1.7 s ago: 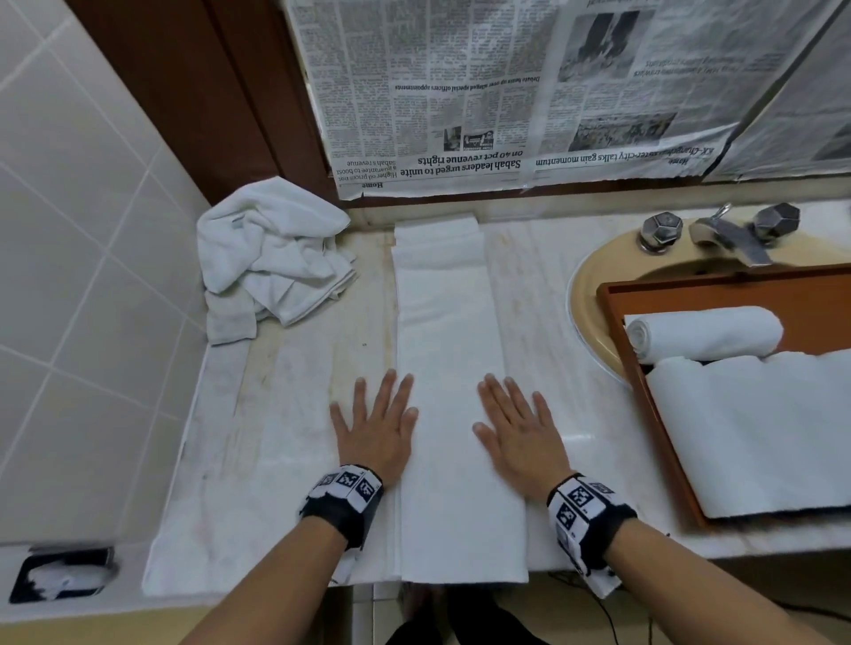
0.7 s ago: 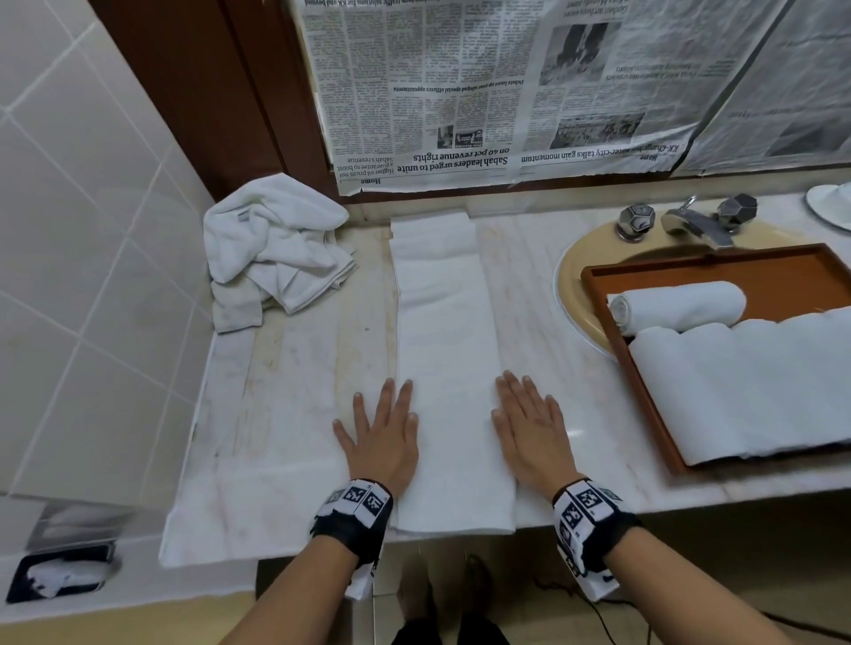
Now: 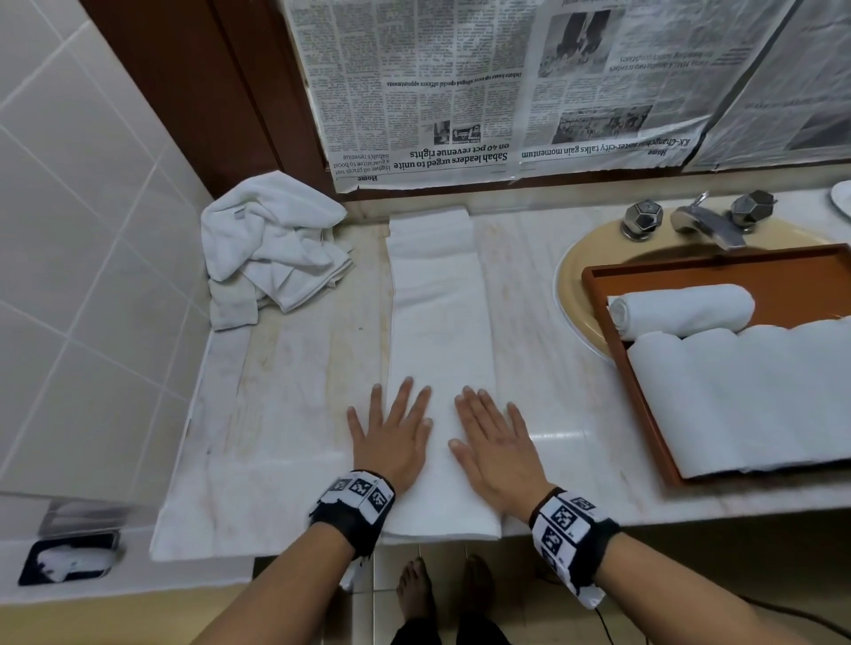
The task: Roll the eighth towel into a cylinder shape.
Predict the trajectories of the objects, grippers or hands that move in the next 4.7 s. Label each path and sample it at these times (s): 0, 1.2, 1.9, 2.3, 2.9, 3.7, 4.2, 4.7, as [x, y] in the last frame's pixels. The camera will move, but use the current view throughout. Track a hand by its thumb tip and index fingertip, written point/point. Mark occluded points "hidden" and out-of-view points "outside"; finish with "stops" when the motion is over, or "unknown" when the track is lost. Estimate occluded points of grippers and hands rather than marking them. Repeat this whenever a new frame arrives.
left hand: [425, 418]/[424, 384] [407, 447]/[401, 410] [425, 511]/[429, 500] [429, 478]/[425, 476] [438, 510]/[442, 499] [433, 466]/[432, 455] [431, 466]/[430, 468] [452, 520]/[444, 492]
right hand: [456, 441]/[462, 397] [511, 453]/[510, 422] [502, 495]/[499, 489] [505, 472]/[501, 463] [509, 518]/[508, 500] [505, 464]/[495, 456] [507, 478]/[499, 472] [503, 468]/[494, 469]

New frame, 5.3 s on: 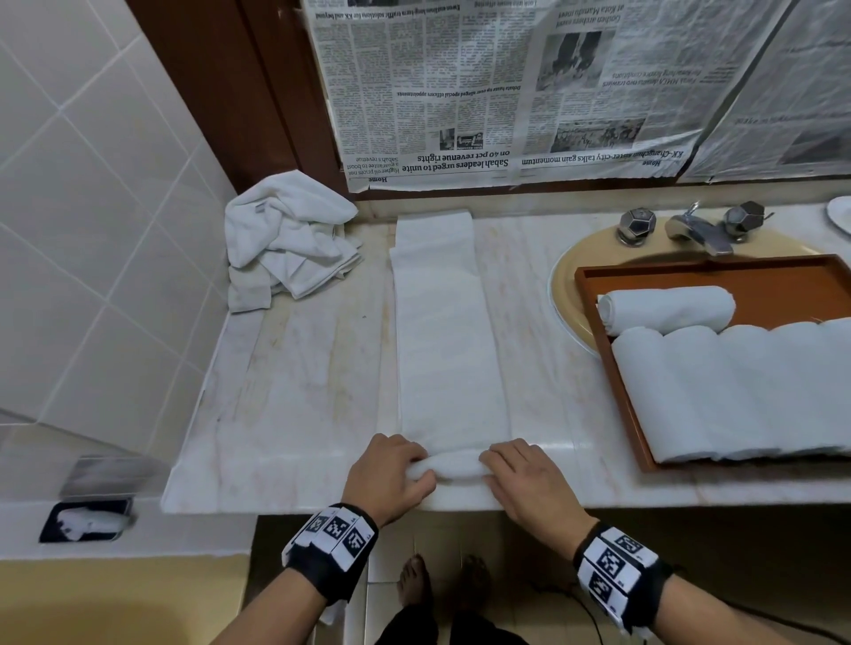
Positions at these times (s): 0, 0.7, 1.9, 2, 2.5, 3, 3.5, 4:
left hand: [435, 468]/[430, 453] [417, 441]/[426, 437] [421, 441]/[415, 443] [422, 438]/[413, 441] [435, 462]/[430, 431] [435, 445]/[425, 427] [421, 417]/[420, 402] [423, 417]/[408, 424]
right hand: [492, 480]/[486, 469] [486, 455]/[485, 450] [475, 454]/[474, 444] [477, 476]/[476, 450] [475, 430]/[470, 418] [477, 441]/[478, 422] [483, 421]/[476, 415] [480, 440]/[475, 426]

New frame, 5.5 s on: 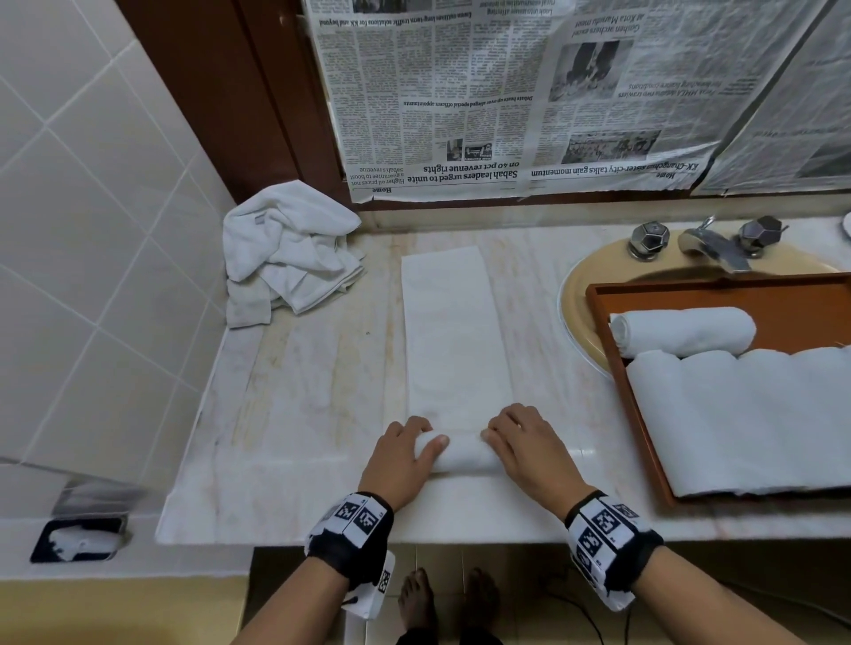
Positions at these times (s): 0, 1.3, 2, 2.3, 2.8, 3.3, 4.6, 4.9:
white hand towel: [456, 370] [457, 389] [459, 389] [460, 389] [460, 389] [462, 412] [466, 420] [467, 426]
left hand: [442, 436]/[430, 431] [459, 486]/[449, 445] [457, 464]/[451, 435] [455, 461]/[449, 428] [453, 434]/[446, 416] [455, 457]/[452, 438] [459, 459]/[451, 431] [464, 469]/[450, 436]
right hand: [486, 434]/[492, 435] [480, 483]/[476, 442] [473, 474]/[478, 440] [468, 465]/[472, 434] [477, 466]/[475, 427] [478, 483]/[478, 441] [483, 466]/[494, 424] [485, 469]/[513, 419]

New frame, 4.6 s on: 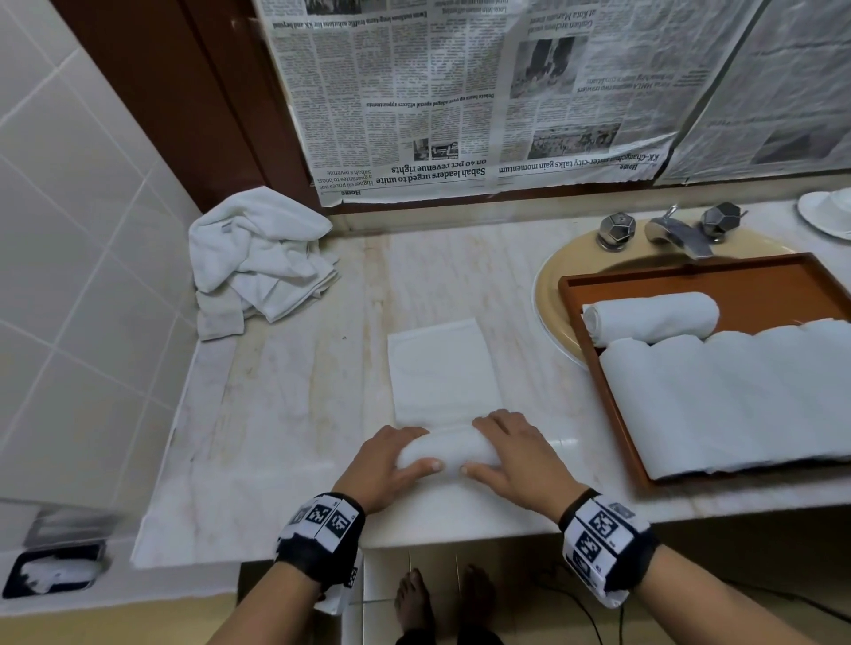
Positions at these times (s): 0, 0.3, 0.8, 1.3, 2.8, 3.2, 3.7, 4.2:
white hand towel: [445, 419] [447, 424] [451, 430] [451, 428] [440, 426] [443, 427] [444, 427] [441, 441]
left hand: [440, 458]/[431, 431] [444, 468]/[431, 436] [449, 484]/[431, 439] [440, 457]/[428, 429] [440, 449]/[431, 425] [437, 453]/[423, 413] [444, 455]/[425, 405] [435, 447]/[420, 420]
right hand: [464, 463]/[474, 420] [467, 467]/[492, 414] [477, 469]/[491, 418] [476, 434]/[481, 419] [457, 470]/[468, 421] [454, 453]/[462, 409] [457, 463]/[464, 416] [459, 490]/[461, 432]

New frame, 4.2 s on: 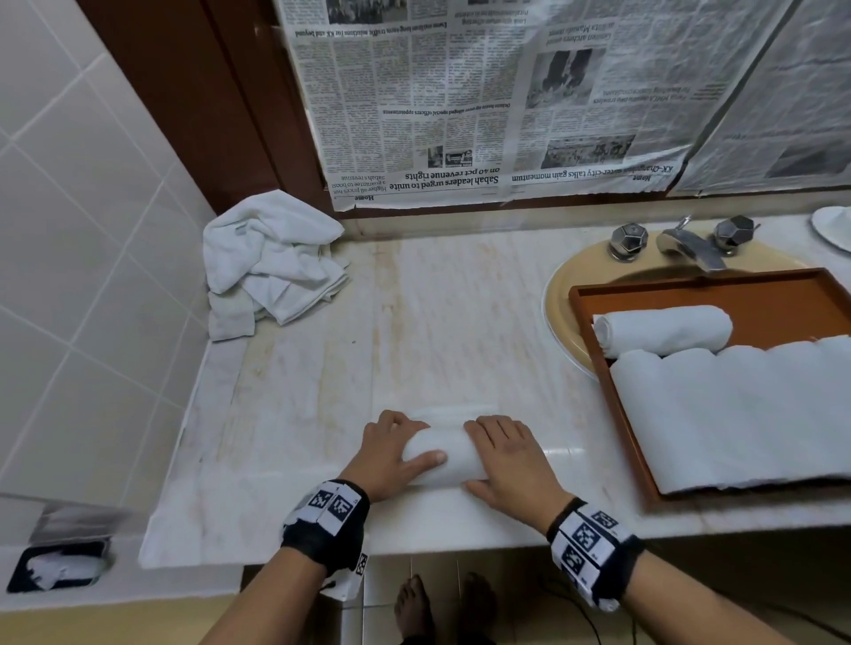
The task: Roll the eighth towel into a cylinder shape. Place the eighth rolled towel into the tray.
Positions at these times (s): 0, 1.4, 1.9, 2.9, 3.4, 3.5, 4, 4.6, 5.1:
white hand towel: [449, 450] [457, 468] [458, 470] [499, 440] [588, 343] [604, 316] [617, 305] [610, 317] [619, 315]
left hand: [445, 456]/[429, 427] [438, 503]/[433, 442] [441, 511]/[437, 444] [493, 454]/[488, 429] [617, 344]/[604, 311] [631, 316]/[622, 282] [636, 295]/[618, 271] [640, 298]/[613, 301] [608, 265]/[593, 272]
right hand: [466, 499]/[470, 440] [463, 477]/[472, 453] [463, 493]/[472, 452] [535, 450]/[534, 403] [669, 347]/[660, 312] [688, 316]/[675, 285] [670, 294]/[656, 271] [657, 298]/[647, 292] [709, 256]/[691, 274]

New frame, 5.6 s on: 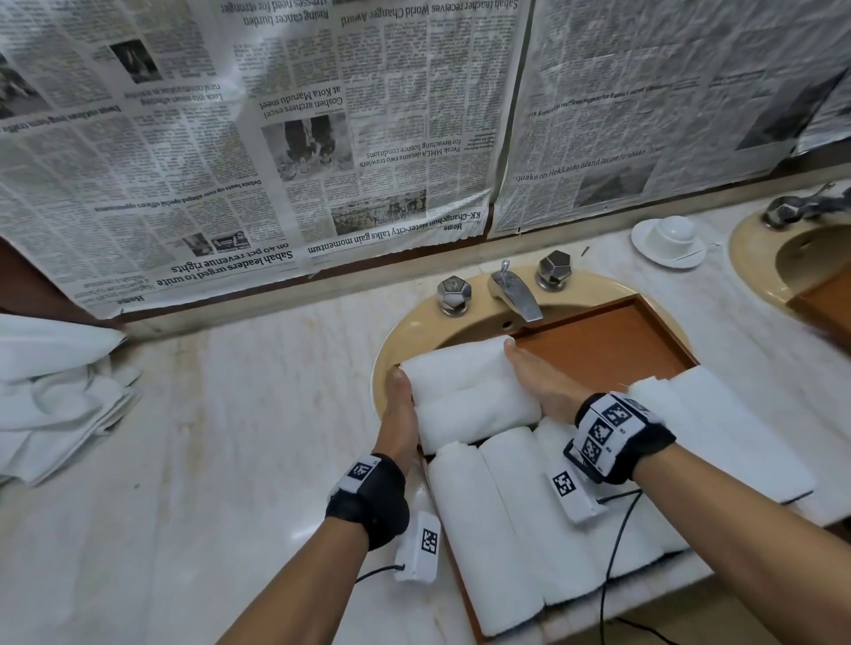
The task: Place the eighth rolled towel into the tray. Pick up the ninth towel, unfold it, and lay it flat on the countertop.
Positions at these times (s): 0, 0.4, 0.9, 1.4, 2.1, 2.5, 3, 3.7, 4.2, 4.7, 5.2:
white hand towel: [456, 368] [459, 366] [459, 365] [458, 360] [479, 359] stops
white hand towel with label: [53, 375] [53, 375] [53, 375] [53, 375] [53, 375] [53, 375] [53, 375] [49, 378] [40, 388] [55, 432] [113, 497]
left hand: [401, 370]/[431, 380] [401, 372]/[436, 384] [411, 375]/[422, 361] [419, 392]/[400, 369] [239, 482]/[232, 439] [61, 520]/[57, 472] outside outside outside outside outside
right hand: [509, 334]/[504, 352] [512, 327]/[504, 361] [516, 321]/[509, 357] [531, 341]/[515, 357] [315, 453]/[358, 388] [117, 501]/[170, 417] outside/[49, 408] [17, 419]/[41, 390] [24, 414]/[16, 406] [136, 458]/[122, 459] [162, 532]/[146, 546]

